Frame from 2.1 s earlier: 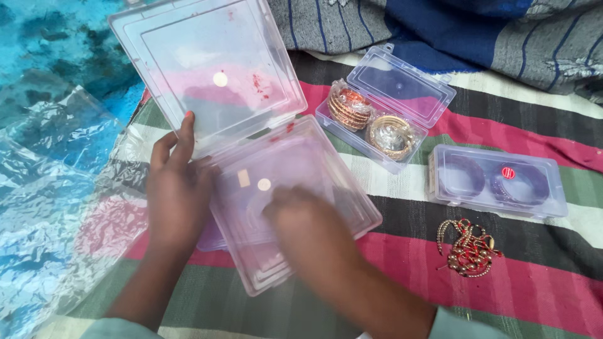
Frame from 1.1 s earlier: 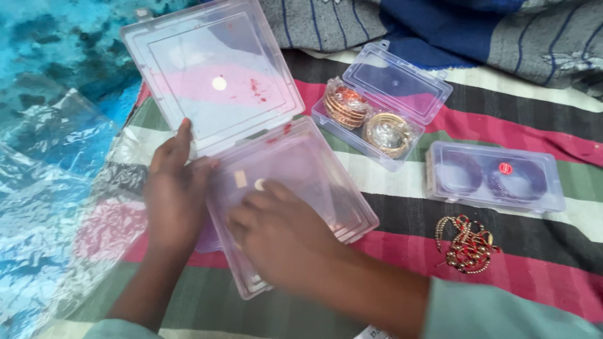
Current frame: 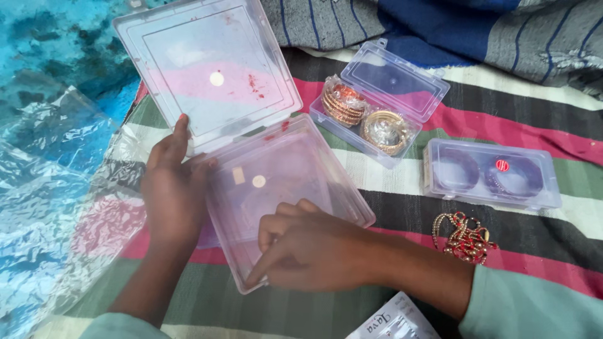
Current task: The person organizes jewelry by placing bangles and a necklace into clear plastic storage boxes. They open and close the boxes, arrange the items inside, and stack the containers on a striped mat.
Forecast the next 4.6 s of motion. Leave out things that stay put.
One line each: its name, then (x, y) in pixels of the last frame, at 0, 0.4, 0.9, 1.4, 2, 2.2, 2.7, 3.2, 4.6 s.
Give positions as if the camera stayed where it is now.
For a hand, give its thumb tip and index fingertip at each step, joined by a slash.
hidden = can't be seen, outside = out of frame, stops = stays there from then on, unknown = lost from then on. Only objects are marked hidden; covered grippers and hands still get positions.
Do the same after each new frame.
large clear square hinged box: (249, 151) (253, 154) (249, 151) (249, 150) (249, 150) (241, 136) (238, 137) stops
left hand: (207, 163)/(181, 116) (209, 165)/(189, 116) (206, 165)/(182, 117) (207, 164)/(183, 119) (208, 162)/(182, 117) (207, 163)/(172, 120) (220, 164)/(168, 128) (203, 185)/(163, 121) (205, 187)/(173, 126)
right hand: (281, 283)/(254, 289) (258, 322)/(240, 293) (257, 302)/(231, 267) (262, 239)/(269, 239) (230, 313)/(249, 282) (279, 250)/(299, 248) (266, 234)/(267, 190) (264, 175)/(286, 125) (257, 174)/(255, 133)

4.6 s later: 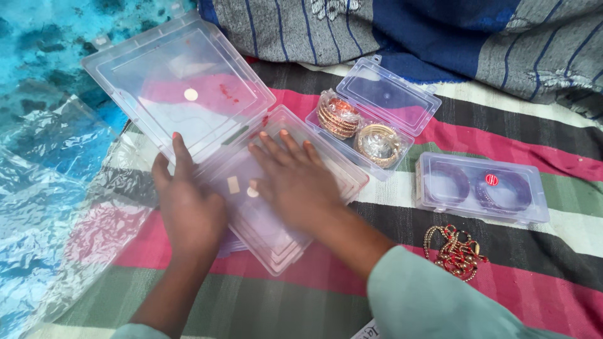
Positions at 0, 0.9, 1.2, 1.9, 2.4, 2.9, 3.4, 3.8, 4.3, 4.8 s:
left hand: (202, 196)/(172, 136) (198, 171)/(174, 140) (199, 175)/(174, 140) (197, 185)/(173, 140) (191, 188)/(174, 137) (195, 187)/(175, 137) (202, 184)/(173, 140) (197, 183)/(176, 139) (194, 183)/(175, 139) (207, 181)/(175, 137)
right hand: (253, 183)/(253, 143) (243, 183)/(248, 146) (242, 217)/(218, 192) (246, 230)/(218, 203) (264, 182)/(267, 142) (245, 229)/(249, 180) (229, 222)/(228, 179) (234, 219)/(225, 171) (234, 221)/(226, 179) (205, 227)/(210, 176)

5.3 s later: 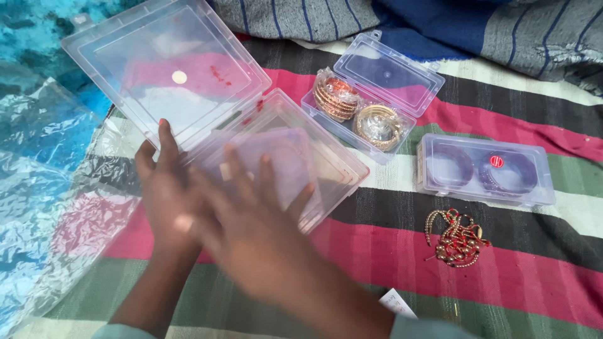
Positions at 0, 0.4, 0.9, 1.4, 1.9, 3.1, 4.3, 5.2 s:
large clear square hinged box: (231, 136) (228, 133) (221, 132) (226, 133) (227, 136) (226, 144) stops
wrapped red and gold bangles: (335, 97) (335, 97) (335, 97) (335, 97) (335, 97) (335, 97) (328, 90) (216, 201)
left hand: (194, 169)/(160, 125) (185, 175)/(159, 126) (177, 179)/(147, 122) (179, 177)/(155, 124) (180, 176)/(159, 124) (169, 172)/(150, 124) (172, 182)/(154, 137) (197, 167)/(164, 138)
right hand: (189, 228)/(204, 170) (249, 175)/(268, 136) (268, 158)/(281, 121) (238, 238)/(229, 203) (282, 202)/(271, 163) (345, 137)/(326, 123) (341, 95)/(344, 81) (237, 216)/(227, 211)

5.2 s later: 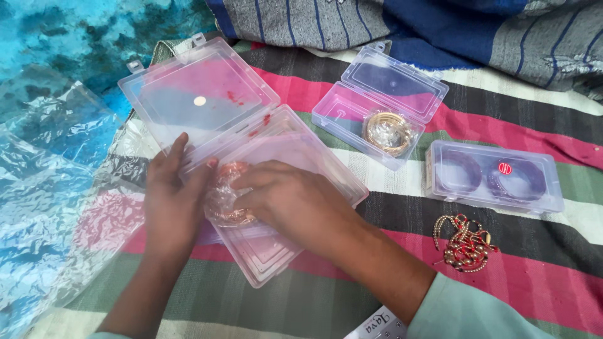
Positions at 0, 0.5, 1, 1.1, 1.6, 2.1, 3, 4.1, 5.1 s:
large clear square hinged box: (240, 147) (240, 144) (239, 143) (238, 142) (260, 172) (282, 193) (278, 191) (277, 188) (229, 135)
wrapped red and gold bangles: (231, 195) (235, 193) (232, 190) (228, 188) (231, 182) (233, 166) stops
wrapped gold bangles: (387, 133) (387, 133) (387, 133) (387, 133) (387, 133) (387, 133) (387, 133) hidden (379, 121)
small clear rectangular hinged box: (380, 105) (380, 105) (380, 105) (380, 105) (380, 105) (380, 105) (380, 105) (380, 105) (379, 93)
left hand: (213, 163)/(184, 136) (219, 164)/(185, 133) (209, 170)/(111, 122) (197, 168)/(112, 118) (183, 174)/(189, 146) (246, 236)/(226, 137) (246, 216)/(218, 121) (226, 268)/(246, 145) (216, 164)/(170, 128)
right hand: (250, 211)/(240, 206) (251, 217)/(239, 210) (252, 214)/(235, 196) (255, 209)/(246, 183) (272, 196)/(256, 179) (412, 154)/(403, 142) (352, 142)/(343, 148) (377, 84)/(354, 95) (365, 144)/(375, 96)

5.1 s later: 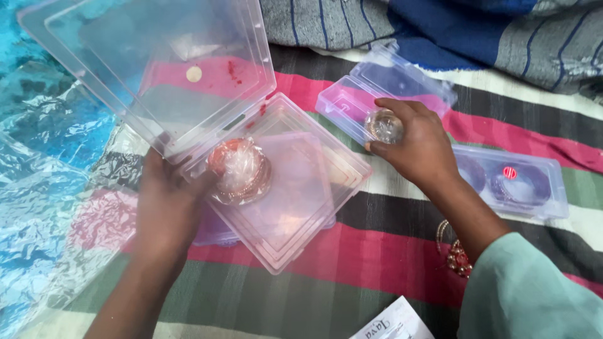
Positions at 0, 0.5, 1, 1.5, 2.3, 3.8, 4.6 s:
large clear square hinged box: (231, 141) (257, 158) (278, 187) (233, 147) (229, 145) (241, 152) (241, 152)
wrapped gold bangles: (384, 128) (392, 132) (360, 95) (307, 146) (288, 151) stops
small clear rectangular hinged box: (384, 99) (384, 111) (390, 118) stops
left hand: (217, 171)/(171, 134) (236, 180)/(193, 138) (222, 172)/(211, 140) (178, 140)/(162, 128) (209, 166)/(132, 123) (284, 210)/(265, 142) (280, 208)/(262, 143)
right hand: (370, 151)/(380, 102) (373, 140)/(386, 100) (349, 115)/(351, 55) (299, 170)/(298, 120) (292, 184)/(281, 135) (326, 170)/(314, 162) (405, 338)/(380, 322)

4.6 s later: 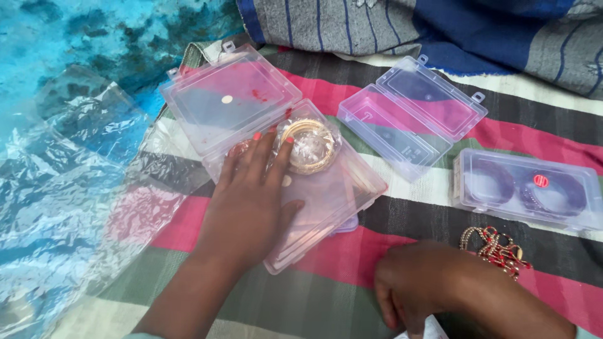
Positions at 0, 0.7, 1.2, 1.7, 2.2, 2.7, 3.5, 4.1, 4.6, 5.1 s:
small white jewelry card: (421, 332) (307, 213) (298, 215) (302, 214) (306, 213) (304, 211) (291, 214) hidden hidden hidden
long white printed jewelry card: (417, 330) (417, 330) (417, 330) hidden hidden hidden (399, 188) (304, 216) (300, 220) (297, 218)
thin silver bracelet: hidden hidden hidden hidden hidden hidden (336, 269) (307, 269) stops
left hand: (300, 204)/(284, 139) (279, 172)/(283, 139) (296, 212)/(284, 140) (293, 211)/(285, 135) (295, 210)/(287, 136) (295, 209)/(288, 134) (278, 184)/(279, 137) (291, 214)/(274, 135) (286, 191)/(275, 134) (278, 204)/(271, 135)
right hand: outside/(396, 321) (343, 225)/(333, 218) (339, 237)/(328, 233) outside/(400, 335) (382, 338)/(394, 326) (377, 336)/(384, 329) (398, 137)/(387, 136) (309, 178)/(313, 164) (326, 214)/(304, 187) (328, 215)/(305, 173)

